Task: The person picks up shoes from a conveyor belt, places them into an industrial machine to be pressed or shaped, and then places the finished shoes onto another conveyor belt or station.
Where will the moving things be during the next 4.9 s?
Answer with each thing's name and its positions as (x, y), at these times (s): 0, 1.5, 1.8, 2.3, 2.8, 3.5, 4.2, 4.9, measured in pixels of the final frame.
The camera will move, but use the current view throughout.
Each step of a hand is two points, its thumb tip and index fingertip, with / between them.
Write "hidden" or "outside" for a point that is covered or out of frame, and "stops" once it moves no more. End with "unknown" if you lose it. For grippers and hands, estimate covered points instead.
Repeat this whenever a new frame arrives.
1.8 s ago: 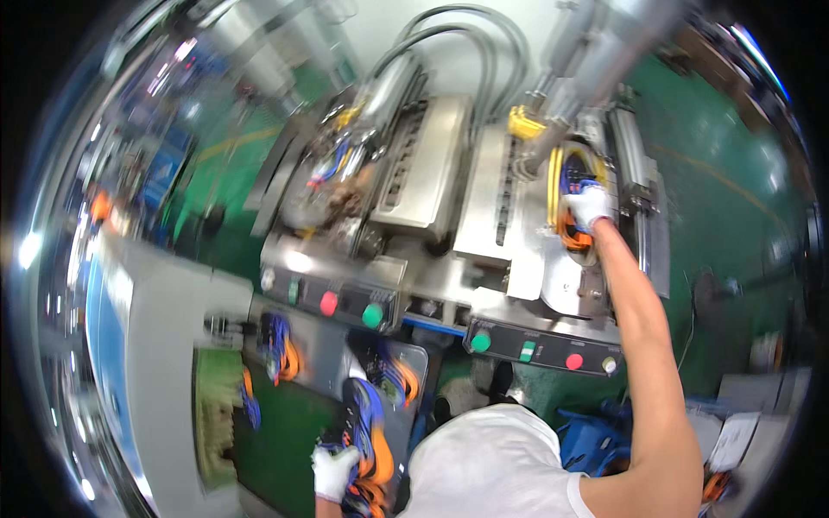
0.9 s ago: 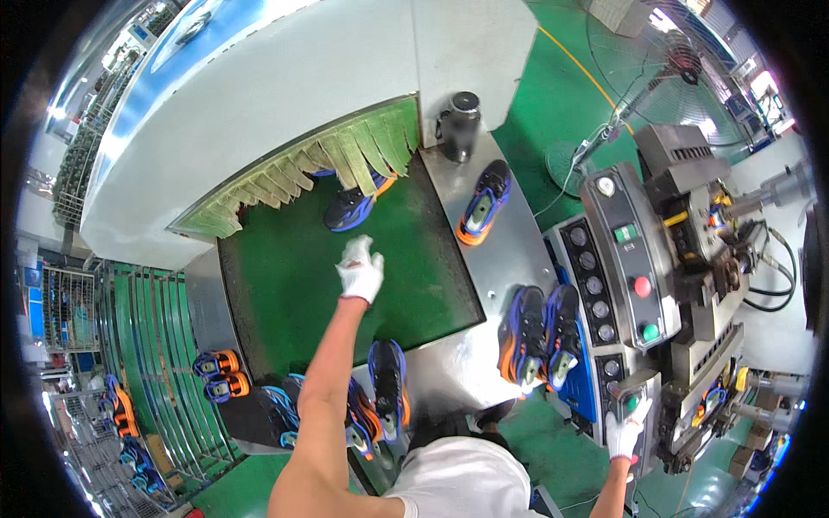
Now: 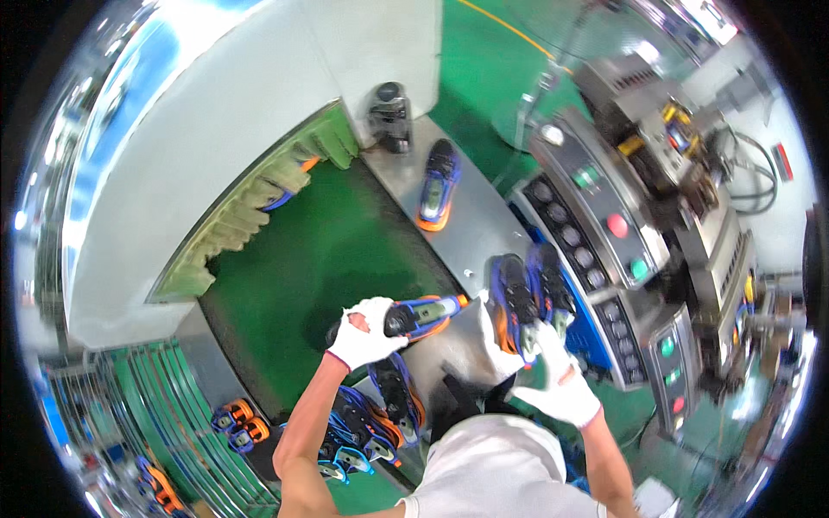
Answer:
black, blue and orange sneaker: (510, 306) (510, 306) (510, 306) (510, 306) (510, 306) (510, 306) (530, 335) (609, 513)
black, blue and orange sneaker: (414, 317) (714, 307) (720, 294) (657, 146) (638, 148) (680, 159) stops
black, blue and orange sneaker: hidden (658, 147) (688, 142) (462, 294) (446, 340) (462, 335) (448, 323) (645, 452)
left hand: (405, 338)/(394, 312) (647, 147)/(634, 121) (664, 134)/(644, 96) (454, 314)/(399, 307) (463, 362)/(424, 368) (466, 295)/(457, 314) (446, 338)/(425, 317) (592, 413)/(635, 393)
right hand: (519, 390)/(538, 330) (686, 370)/(682, 337) (685, 353)/(687, 329) (645, 136)/(648, 137) (624, 144)/(628, 147) (575, 282)/(592, 240) (538, 350)/(558, 332) outside

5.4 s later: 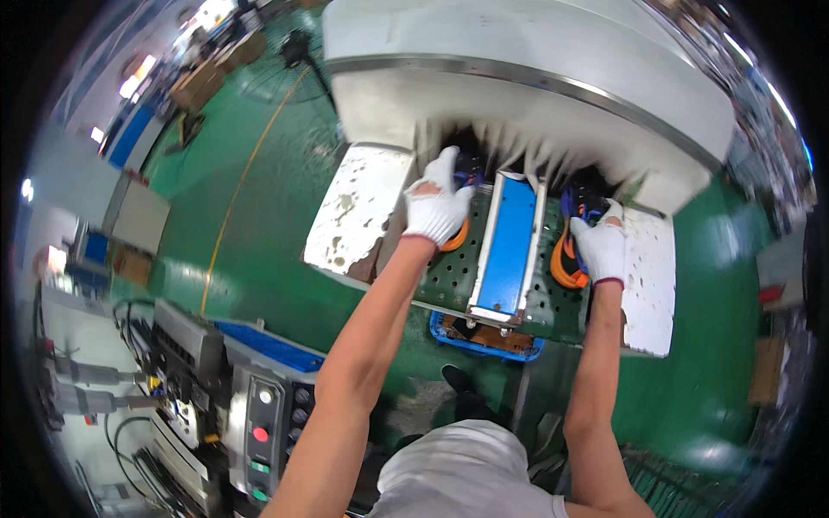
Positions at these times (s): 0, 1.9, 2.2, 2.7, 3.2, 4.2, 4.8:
black, blue and orange sneaker: (261, 200) (261, 200) (261, 200) (261, 200) (222, 380) outside outside
black, blue and orange sneaker: (579, 233) hidden hidden (604, 165) (604, 165) hidden hidden
black, blue and orange sneaker: (457, 188) hidden hidden (475, 144) (475, 144) hidden hidden
black, blue and orange sneaker: hidden outside outside (284, 482) (319, 412) (220, 368) (191, 378)
left hand: (470, 189)/(451, 150) outside outside (238, 504)/(217, 502) (213, 371)/(200, 380) outside (351, 514)/outside
right hand: (575, 221)/(599, 212) (373, 480)/(358, 471) outside (307, 486)/(294, 474) (340, 441)/(331, 403) (210, 371)/(210, 353) (297, 451)/(271, 457)

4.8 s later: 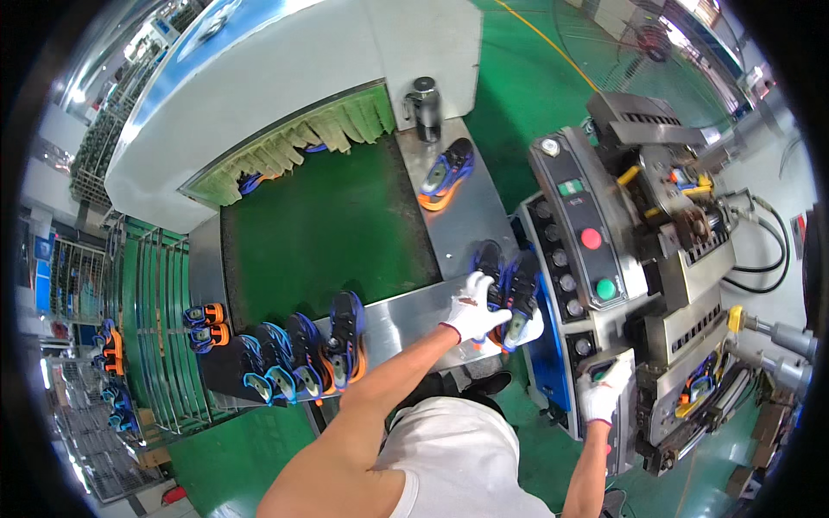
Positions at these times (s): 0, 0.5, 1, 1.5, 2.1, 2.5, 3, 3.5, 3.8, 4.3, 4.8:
black, blue and orange sneaker: (686, 181) (686, 181) (686, 181) (686, 181) (686, 181) (686, 181) (677, 186) (438, 246) (396, 312) (414, 298) (409, 298)
black, blue and orange sneaker: (312, 148) (312, 148) (317, 159) (359, 223) (608, 329) (663, 378) (669, 341) (654, 184) (644, 193) (642, 202) (647, 175)
left hand: (504, 314)/(488, 278) (320, 171)/(318, 155) (323, 144)/(318, 144) (353, 242)/(344, 228) (621, 252)/(646, 223) (651, 196)/(660, 172) (668, 175)/(668, 149) (422, 258)/(405, 235) (399, 328)/(377, 316) (414, 318)/(394, 298) (412, 258)/(405, 277)
right hand: (598, 373)/(625, 353) (536, 452)/(575, 436) (517, 492)/(542, 493) (452, 344)/(485, 307) (593, 372)/(595, 336) (638, 432)/(644, 387) (648, 387)/(651, 362) (664, 180)/(662, 182) (649, 176)/(652, 185) (644, 178)/(651, 186) (555, 289)/(579, 248)

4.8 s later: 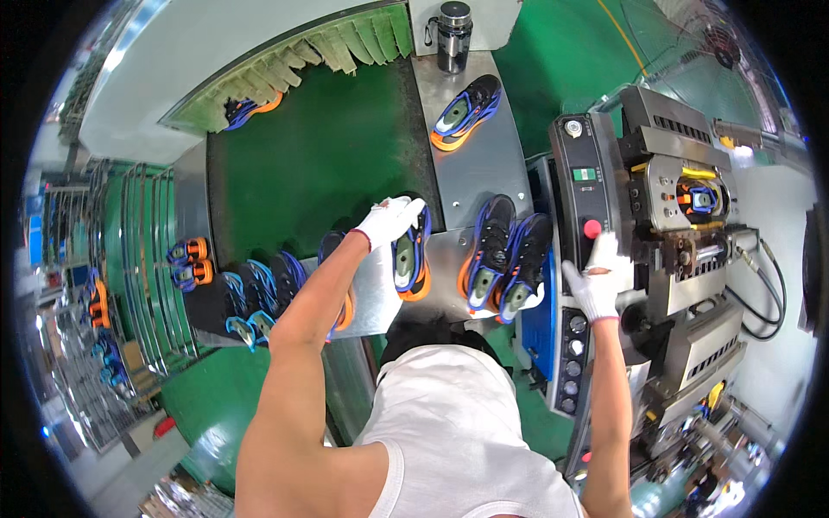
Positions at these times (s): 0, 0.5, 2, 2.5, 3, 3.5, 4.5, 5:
black, blue and orange sneaker: (488, 253) (483, 251) outside outside stops
black, blue and orange sneaker: (411, 249) (404, 248) outside outside stops
black, blue and orange sneaker: (253, 107) (253, 107) (253, 107) (253, 107) (253, 107) (249, 132) (449, 266) (560, 426)
left hand: (420, 203)/(409, 221) (403, 272)/(380, 239) outside outside (275, 175)/(277, 165) (228, 121)/(211, 119) (471, 261)/(469, 262) (668, 395)/(681, 372)
right hand: (570, 267)/(605, 231) (472, 286)/(519, 265) outside outside (481, 403)/(499, 401) (483, 420)/(498, 417) (430, 305)/(466, 283) (546, 455)/(571, 440)

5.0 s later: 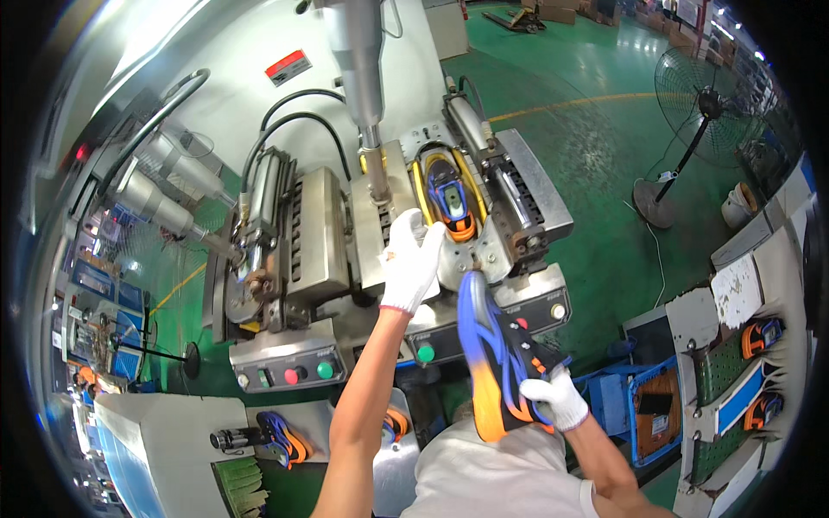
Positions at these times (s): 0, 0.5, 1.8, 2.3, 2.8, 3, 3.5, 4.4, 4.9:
black, blue and orange sneaker: (392, 423) (392, 423) (392, 423) (362, 407) (440, 438) (521, 432) (712, 444) hidden hidden
black, blue and orange sneaker: (449, 198) (448, 193) (362, 469) (363, 458) (399, 440) (466, 426) (714, 362) hidden hidden
black, blue and orange sneaker: (503, 360) (566, 322) (408, 228) stops
left hand: (439, 228)/(416, 214) (450, 184)/(435, 189) (382, 467)/(371, 474) (384, 466)/(370, 466) (412, 464)/(405, 471) (460, 457)/(446, 447) (701, 378)/(704, 339) outside outside
right hand: (522, 386)/(518, 344) (579, 375)/(577, 360) (420, 338)/(402, 296) (379, 409)/(378, 386) (452, 447)/(459, 432) (524, 449)/(544, 430) (708, 452)/(722, 459) (545, 409)/(556, 390) (527, 403)/(534, 388)

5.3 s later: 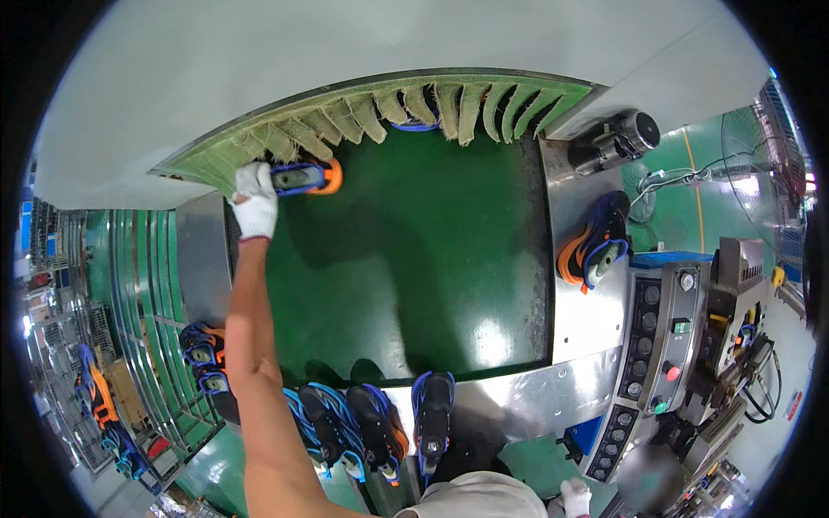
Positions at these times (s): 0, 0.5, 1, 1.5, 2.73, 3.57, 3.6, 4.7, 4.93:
black, blue and orange sneaker: (744, 312) (744, 312) (744, 312) (725, 288) (488, 383) (502, 366) (507, 367) (506, 381) (506, 381)
black, blue and orange sneaker: (295, 177) (544, 415) (652, 481) (663, 486) (733, 320) (755, 366) (755, 366) hidden hidden
black, blue and orange sneaker: hidden hidden hidden hidden hidden (347, 131) (347, 131) (390, 169) (462, 322)
left hand: (263, 166)/(259, 165) (542, 386)/(539, 379) (740, 421)/(759, 410) (735, 317)/(748, 295) (478, 398)/(462, 390) (523, 397)/(501, 375) (527, 399)/(507, 374) (341, 141)/(333, 134) (387, 217)/(390, 229)
right hand: (559, 487)/(569, 480) (551, 467)/(592, 413) (645, 503)/(652, 480) (644, 513)/(653, 488) (738, 306)/(738, 308) (718, 369)/(739, 362) (703, 383)/(731, 375) (569, 474)/(584, 466) (579, 445)/(596, 428)

